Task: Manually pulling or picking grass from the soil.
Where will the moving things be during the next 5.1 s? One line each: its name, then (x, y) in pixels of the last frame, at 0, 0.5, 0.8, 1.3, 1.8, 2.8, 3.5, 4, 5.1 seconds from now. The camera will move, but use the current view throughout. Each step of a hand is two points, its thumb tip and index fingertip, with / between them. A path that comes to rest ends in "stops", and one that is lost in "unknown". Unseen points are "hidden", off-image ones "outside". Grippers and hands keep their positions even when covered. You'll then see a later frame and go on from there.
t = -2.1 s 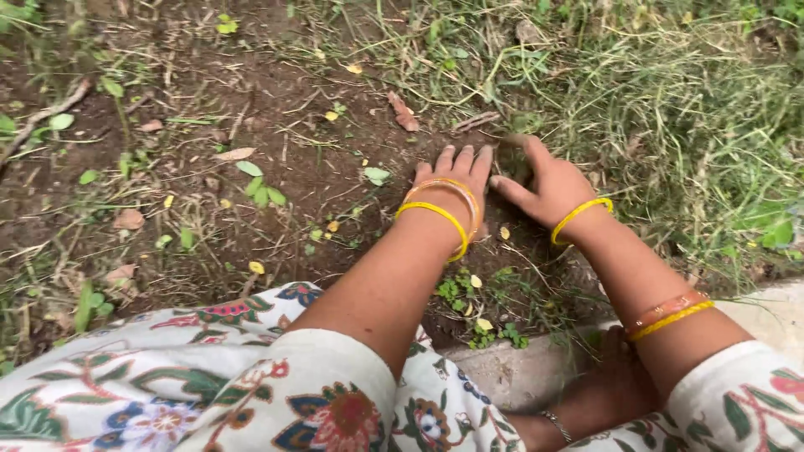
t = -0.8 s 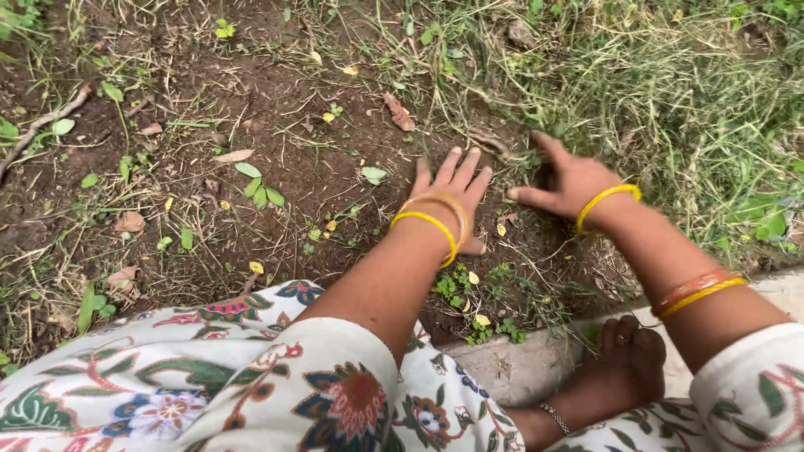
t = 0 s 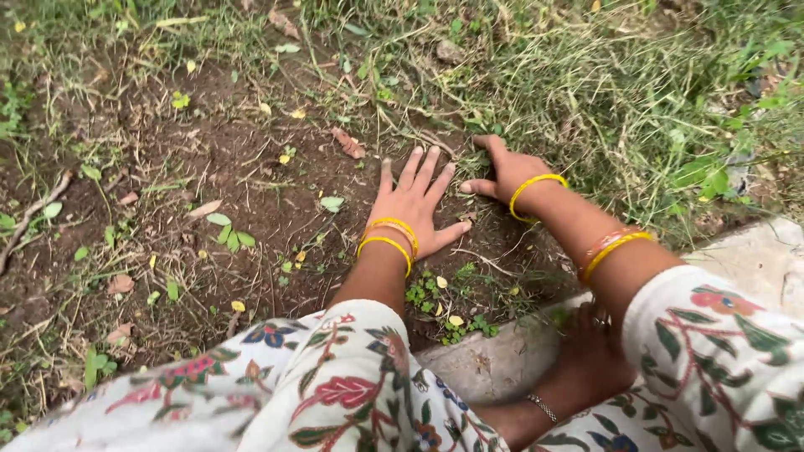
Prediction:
bunch of pulled grass: (572, 100) (572, 100) (572, 100) (572, 100) (581, 87) (572, 112) (556, 102) (551, 103) (545, 118)
left hand: (466, 228)/(449, 163) (481, 196)/(456, 140) (481, 195)/(459, 142) (471, 193)/(448, 139) (475, 204)/(457, 140) (478, 207)/(448, 151) (479, 200)/(445, 150) (477, 202)/(443, 155) (472, 207)/(433, 156)
right hand: (465, 188)/(482, 138) (472, 181)/(490, 133) (470, 182)/(489, 130) (466, 179)/(479, 129) (538, 142)/(558, 106) (541, 179)/(590, 139) (507, 153)/(551, 127) (529, 165)/(539, 167) (515, 178)/(518, 154)

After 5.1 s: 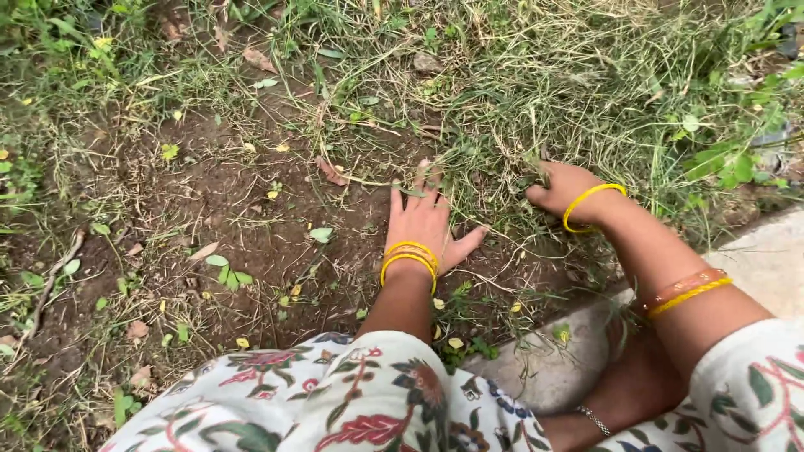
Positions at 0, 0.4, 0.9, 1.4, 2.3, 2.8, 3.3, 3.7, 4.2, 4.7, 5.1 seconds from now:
bunch of pulled grass: (553, 119) (543, 125) (540, 132) (543, 133) (572, 115) (586, 92) (591, 95) (590, 95) (576, 76) (572, 75) (588, 84)
right hand: (526, 193)/(526, 167) (514, 207)/(524, 167) (523, 201)/(525, 168) (525, 205)/(531, 186) (571, 147)/(564, 144) (572, 164)/(574, 126) (576, 166)/(599, 147) (579, 163)/(591, 149) (559, 131)/(555, 125) (537, 135)/(539, 95) (538, 124)/(542, 117)

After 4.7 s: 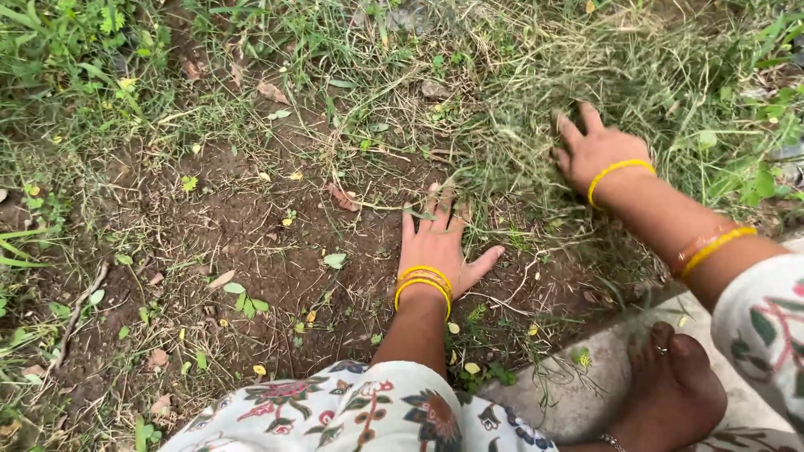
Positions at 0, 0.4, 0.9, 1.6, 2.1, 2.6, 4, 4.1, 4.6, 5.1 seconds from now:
bunch of pulled grass: (590, 94) (607, 101) (573, 129) (557, 148) (554, 143) (557, 144) (543, 139) (545, 141) (566, 126) (558, 132)
left hand: (499, 251)/(460, 199) (499, 252)/(461, 200) (498, 255)/(454, 204) (492, 260)/(454, 204) (495, 256)/(447, 215) (493, 253)/(451, 207) (483, 251)/(460, 190) (473, 245)/(451, 199) (464, 237)/(445, 195) (466, 242)/(452, 199)
right hand: (556, 155)/(556, 114) (556, 143)/(561, 134) (491, 181)/(507, 157) (481, 221)/(481, 202) (486, 184)/(489, 157) (519, 170)/(527, 153) (465, 216)/(468, 193) (464, 217)/(467, 194) (486, 187)/(499, 154) (475, 198)/(481, 176)

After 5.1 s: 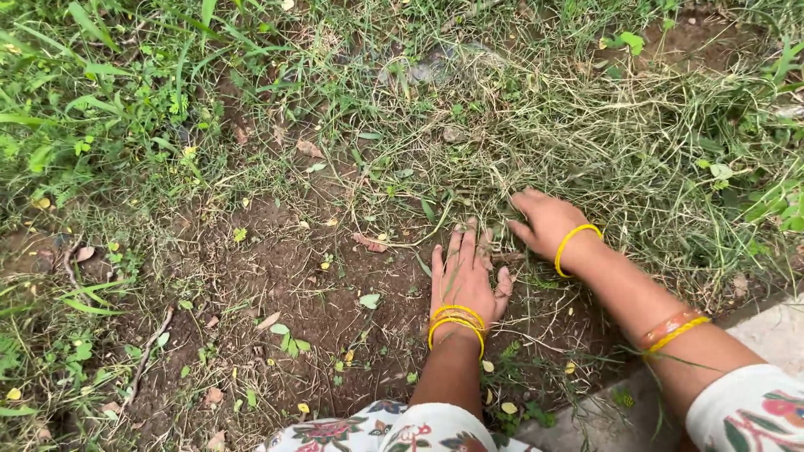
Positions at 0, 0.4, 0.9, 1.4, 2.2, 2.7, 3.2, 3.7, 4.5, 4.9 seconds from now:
bunch of pulled grass: (597, 151) (592, 153) (600, 149) (592, 142) (591, 149) (594, 145) (592, 143) (601, 138) (584, 140) (580, 142)
right hand: (511, 223)/(517, 200) (528, 203)/(544, 193) (526, 228)/(531, 207) (548, 196)/(559, 173) (534, 206)/(545, 180) (516, 226)/(524, 197) (520, 210)/(536, 187) (537, 237)/(526, 202) (543, 214)/(554, 184) (564, 235)/(546, 200)

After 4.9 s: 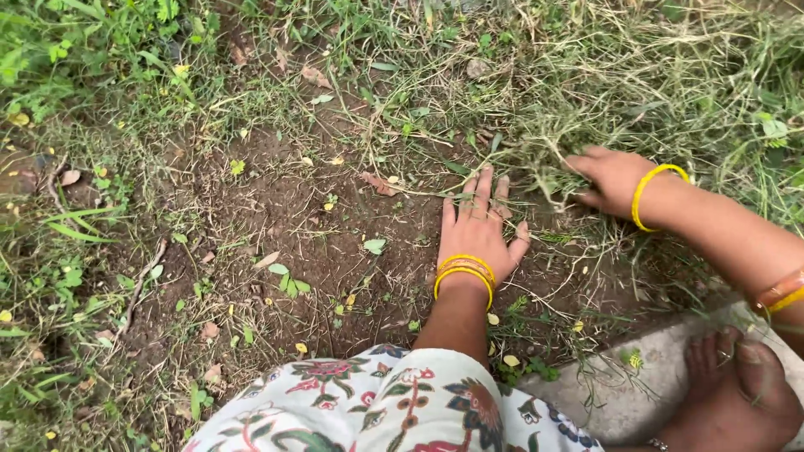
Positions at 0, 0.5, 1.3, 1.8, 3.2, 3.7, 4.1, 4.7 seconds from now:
bunch of pulled grass: (609, 100) (608, 103) (614, 96) (613, 89) (608, 87) (604, 83) (622, 67) (631, 29)
right hand: (581, 199)/(566, 162) (555, 216)/(571, 158) (562, 175)/(567, 139) (558, 157)/(586, 118) (573, 135)/(592, 108) (561, 137)/(574, 114) (578, 126)/(602, 95) (594, 105)/(611, 71)

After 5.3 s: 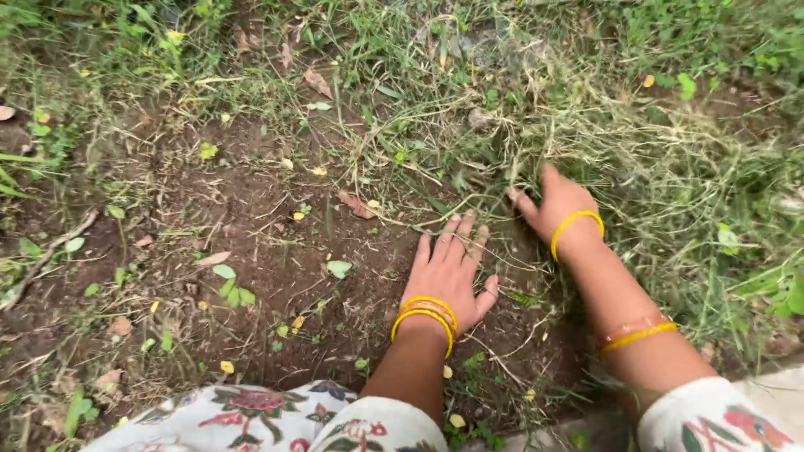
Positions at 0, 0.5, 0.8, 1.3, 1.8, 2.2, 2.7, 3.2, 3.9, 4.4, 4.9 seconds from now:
bunch of pulled grass: (590, 144) (588, 134) (591, 128) (592, 125) (598, 127) (599, 125) (601, 125) (601, 124) (601, 133) (586, 122) (590, 111)
right hand: (516, 196)/(546, 167) (527, 180)/(553, 171) (522, 177)/(550, 170) (523, 179)/(546, 161) (524, 179)/(549, 165) (525, 177)/(546, 158) (526, 177)/(550, 163) (529, 175)/(554, 162) (525, 194)/(552, 175) (513, 166)/(539, 144) (524, 154)/(546, 140)

